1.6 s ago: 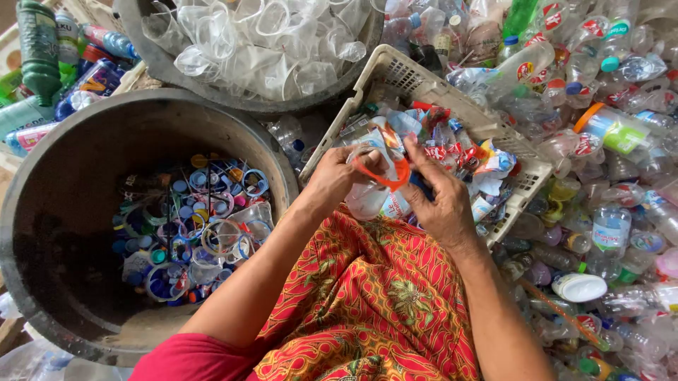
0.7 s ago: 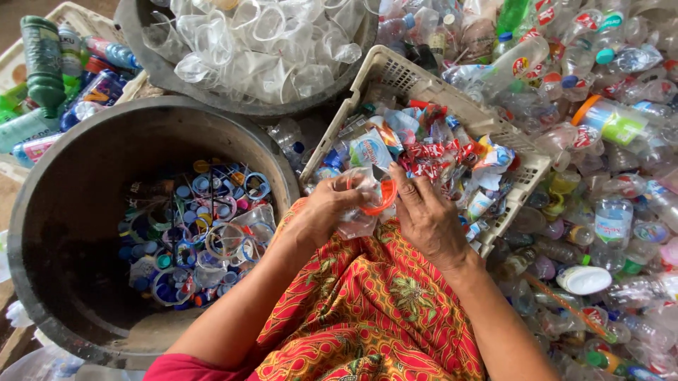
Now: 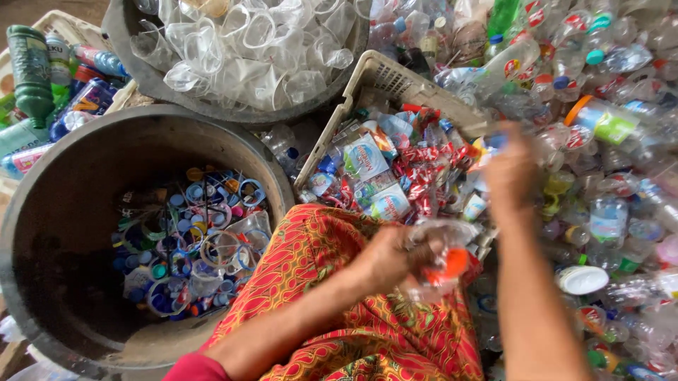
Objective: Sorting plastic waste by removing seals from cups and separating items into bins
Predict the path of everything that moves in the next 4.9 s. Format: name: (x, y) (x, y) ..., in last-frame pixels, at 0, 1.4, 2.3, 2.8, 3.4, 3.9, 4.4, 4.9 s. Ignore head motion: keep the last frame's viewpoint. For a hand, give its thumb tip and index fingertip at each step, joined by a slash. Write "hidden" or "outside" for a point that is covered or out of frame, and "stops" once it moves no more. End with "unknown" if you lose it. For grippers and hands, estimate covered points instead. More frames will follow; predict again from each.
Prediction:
blue utility knife: (495, 142) (283, 126) (490, 350) (516, 228) (562, 296) hidden hidden hidden
white plastic tub: (581, 279) (581, 279) (581, 279) (581, 279) (592, 292) stops
left hand: (439, 245)/(438, 252) (187, 133)/(200, 124) (458, 246)/(465, 247) (481, 275)/(486, 281) (477, 275)/(483, 280) (474, 278)/(477, 282) (470, 273)/(473, 276) (476, 283)/(480, 285)
right hand: (509, 153)/(498, 131) (250, 107)/(261, 118) (481, 342)/(484, 368) (513, 234)/(529, 213) (544, 285)/(562, 289) (476, 234)/(465, 233) unknown

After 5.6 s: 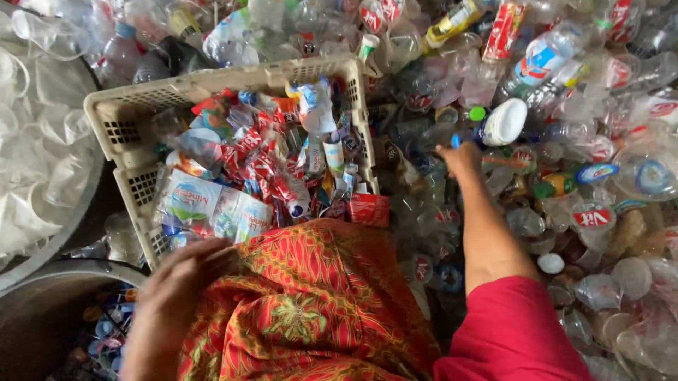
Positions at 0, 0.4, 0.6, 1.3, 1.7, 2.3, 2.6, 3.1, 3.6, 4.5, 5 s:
blue utility knife: (456, 142) (448, 153) (423, 165) (338, 180) (117, 301) (51, 328) (68, 312) (75, 377) (198, 338) outside (143, 374)
clear Aqua plastic cup: hidden hidden hidden (294, 162) (36, 335) outside outside outside (55, 366) outside outside
blue Aqua cup seal: hidden hidden hidden (301, 156) (26, 334) outside outside outside (49, 365) outside outside
left hand: (190, 259)/(209, 239) (37, 324)/(50, 311) (66, 321)/(82, 306) (204, 315)/(177, 263) (66, 354)/(14, 319) outside outside outside outside/(56, 335) outside outside
right hand: (440, 150)/(449, 149) (437, 160)/(444, 161) (428, 172)/(433, 174) (317, 177)/(317, 181) (72, 319)/(65, 297) outside/(8, 310) (15, 318)/(47, 320) (15, 375)/(39, 349) (130, 310)/(159, 296) outside (179, 360)/(156, 348)

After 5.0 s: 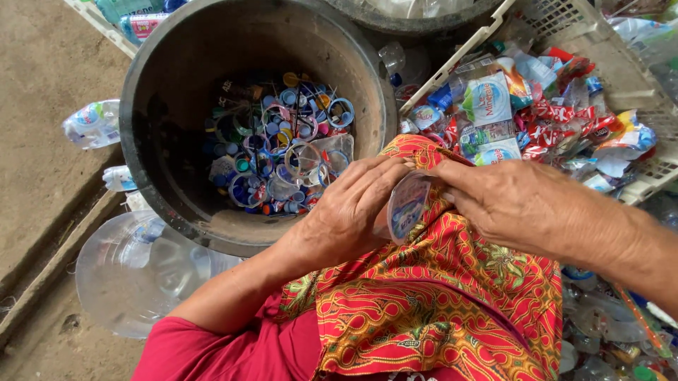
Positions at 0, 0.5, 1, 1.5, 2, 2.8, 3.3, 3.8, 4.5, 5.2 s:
blue utility knife: (528, 198) (480, 188) (454, 183) (509, 230) (523, 218) (571, 138) (461, 8) (485, 55) (553, 364) (576, 287)
clear Aqua plastic cup: (403, 208) (401, 189) (422, 180) (449, 180) (482, 157) (451, 113) outside hidden hidden hidden
blue Aqua cup seal: (409, 207) (406, 188) (425, 184) (474, 210) (491, 198) (598, 70) hidden hidden hidden hidden
left hand: (399, 226)/(406, 168) (404, 204)/(401, 150) (432, 197)/(437, 144) (448, 209)/(451, 126) (463, 201)/(473, 184) (440, 148)/(441, 140) outside outside (448, 104)/(459, 88) (480, 153)/(491, 141)
right hand: (463, 204)/(446, 179) (437, 192)/(431, 174) (427, 163)/(430, 162) (467, 236)/(485, 201) (480, 211)/(491, 198) (565, 109)/(597, 100) outside (495, 4)/outside (566, 336)/(563, 340) (636, 259)/(641, 259)

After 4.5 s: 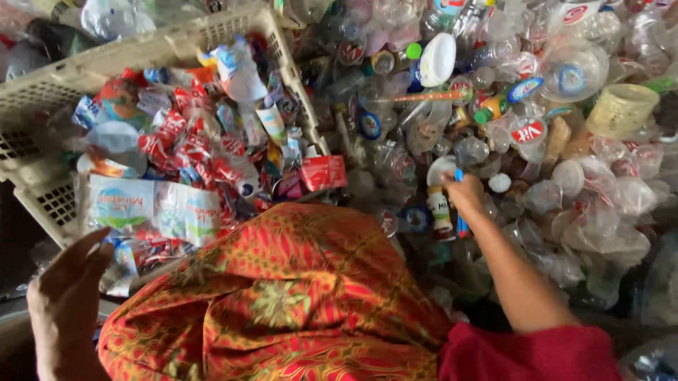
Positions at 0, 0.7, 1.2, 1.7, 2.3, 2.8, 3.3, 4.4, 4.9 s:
blue utility knife: (460, 201) (370, 198) (209, 192) (157, 221) (209, 239) (184, 309) (121, 244) (112, 293) (113, 348)
clear Vit plastic cup: hidden (448, 110) (151, 232) (68, 263) (116, 221) (88, 285) (54, 347) (92, 332) (105, 297)
red Vit cup seal: hidden (438, 113) (357, 151) (55, 293) (94, 224) (57, 277) (58, 342) (95, 325) (69, 370)
left hand: (109, 252)/(100, 228) (172, 255)/(168, 234) (132, 251)/(62, 211) (97, 289)/outside (99, 282)/(76, 230) (84, 299)/(43, 262) (106, 351)/outside (133, 336)/outside (128, 307)/(76, 272)
right hand: (442, 176)/(446, 178) (415, 67)/(418, 62) (170, 203)/(169, 181) (92, 240)/(101, 191) (158, 201)/(159, 185) (128, 273)/(142, 269) (29, 330)/outside (85, 320)/(93, 294) (82, 371)/(69, 371)

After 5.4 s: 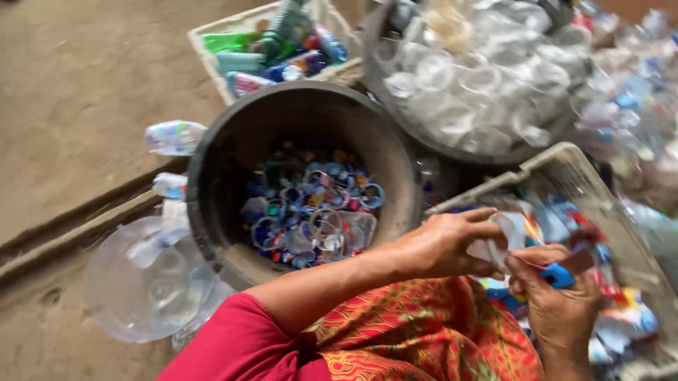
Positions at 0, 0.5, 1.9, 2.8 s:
blue utility knife: (553, 275) (549, 234) (513, 68) (472, 115)
clear Vit plastic cup: (498, 238) (425, 167) hidden hidden
gray basin of clear cups: (477, 72) (477, 72) (452, 57) outside
left hand: (488, 271)/(499, 242) (423, 203)/(419, 190) (411, 138)/(406, 139) (440, 81)/(433, 78)
right hand: (513, 262)/(523, 260) (529, 238)/(570, 215) (498, 23)/(523, 8) (490, 84)/(494, 94)

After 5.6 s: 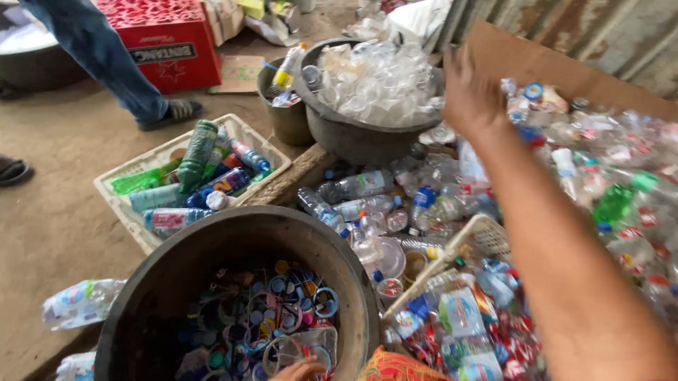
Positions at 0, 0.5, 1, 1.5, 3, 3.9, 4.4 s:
blue utility knife: hidden (561, 354) outside (622, 305) (465, 109) (403, 207) (388, 304)
empty gray basin: hidden hidden (622, 157) (622, 181) (401, 141) (375, 135) (409, 181)
left hand: outside/(323, 370) (395, 183)/(383, 155) (431, 269)/(426, 264) (428, 269)/(421, 260) (313, 178)/(303, 172) (324, 142)/(329, 157) (398, 272)/(395, 259)
right hand: (455, 99)/(447, 50) (558, 364)/(540, 330) outside outside/(670, 260) (495, 84)/(494, 97) (414, 175)/(419, 179) (395, 257)/(393, 270)

